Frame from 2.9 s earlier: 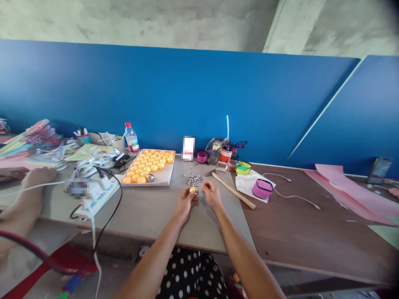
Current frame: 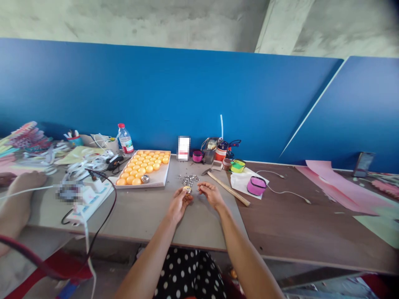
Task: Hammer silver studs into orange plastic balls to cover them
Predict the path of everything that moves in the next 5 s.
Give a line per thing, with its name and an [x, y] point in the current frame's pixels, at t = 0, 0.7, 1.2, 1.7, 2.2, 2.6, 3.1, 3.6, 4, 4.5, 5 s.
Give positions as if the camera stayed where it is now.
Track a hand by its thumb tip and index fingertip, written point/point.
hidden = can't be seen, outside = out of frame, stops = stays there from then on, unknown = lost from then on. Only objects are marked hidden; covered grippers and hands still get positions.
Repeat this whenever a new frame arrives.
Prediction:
orange ball with silver studs: [187, 189] [188, 190] [189, 191] [190, 191] [188, 190] [186, 191] [180, 191] stops
wooden-handled hammer: [226, 187] [226, 187] [226, 187] [226, 187] [226, 187] [223, 188] [212, 175] [203, 184] [201, 186] stops
left hand: [187, 189]/[186, 188] [189, 190]/[188, 188] [191, 191]/[190, 189] [191, 192]/[191, 188] [188, 189]/[189, 188] [184, 187]/[186, 189] [174, 185]/[183, 188] [171, 185]/[182, 188] [171, 185]/[180, 189] [172, 185]/[180, 190] [174, 186]/[181, 192]
right hand: [201, 187]/[198, 185] [195, 190]/[196, 190] [194, 191]/[194, 192] [194, 192]/[196, 192] [213, 181]/[213, 181] [225, 188]/[223, 186] [217, 180]/[214, 179] [209, 184]/[207, 188] [207, 184]/[205, 190] [207, 184]/[207, 191] [209, 182]/[209, 188]

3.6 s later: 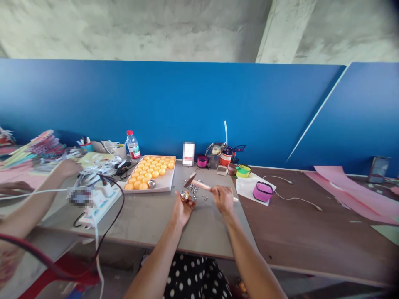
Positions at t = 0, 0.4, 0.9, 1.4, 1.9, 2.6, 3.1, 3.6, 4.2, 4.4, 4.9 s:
wooden-handled hammer: [208, 189] [207, 190] [207, 195] [208, 193] [210, 194] [209, 193] [209, 193] [208, 195] [211, 195] [214, 196] [213, 199]
right hand: [214, 188]/[213, 192] [212, 189]/[211, 195] [212, 188]/[213, 195] [214, 186]/[214, 193] [215, 186]/[214, 194] [214, 188]/[215, 194] [214, 187]/[215, 194] [213, 188]/[215, 194] [216, 189]/[217, 195] [220, 191]/[220, 197] [219, 193]/[219, 198]

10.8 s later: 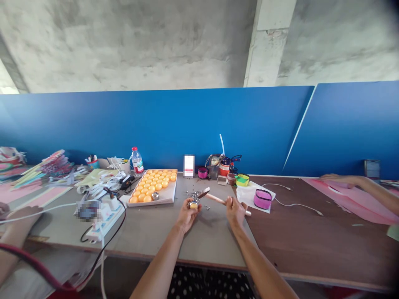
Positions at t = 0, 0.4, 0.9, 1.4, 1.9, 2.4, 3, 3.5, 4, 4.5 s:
wooden-handled hammer: [223, 202] [219, 204] [223, 203] [231, 203] [237, 209] stops
left hand: [199, 209]/[193, 200] [199, 209]/[194, 201] [193, 202]/[191, 200] [188, 200]/[190, 200] [189, 200]/[190, 200] [191, 201]/[192, 199] [201, 208]/[198, 200] [201, 209]/[200, 202] stops
right hand: [228, 198]/[227, 205] [224, 199]/[226, 206] [228, 198]/[229, 204] [233, 198]/[235, 200] [239, 201]/[242, 205] [214, 209]/[210, 206] [211, 205]/[209, 207] [216, 206]/[215, 206] [214, 200]/[214, 203] [207, 205]/[208, 203]

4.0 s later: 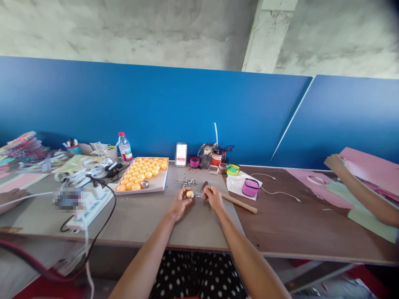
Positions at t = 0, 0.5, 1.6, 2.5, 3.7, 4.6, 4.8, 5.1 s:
right hand: [204, 188]/[205, 191] [198, 194]/[198, 192] [196, 196]/[196, 197] [196, 197]/[195, 199] [194, 197]/[197, 199] [194, 197]/[196, 199] [195, 195]/[197, 198] [199, 193]/[200, 197]

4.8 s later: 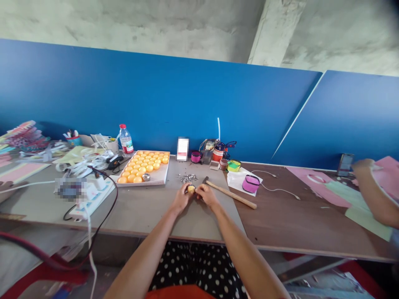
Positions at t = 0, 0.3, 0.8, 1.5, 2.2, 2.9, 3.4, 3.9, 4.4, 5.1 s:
left hand: [195, 191]/[193, 184] [194, 190]/[192, 184] [192, 187]/[190, 185] [187, 184]/[185, 181] [184, 184]/[185, 180] [192, 190]/[190, 182] [194, 190]/[191, 183] stops

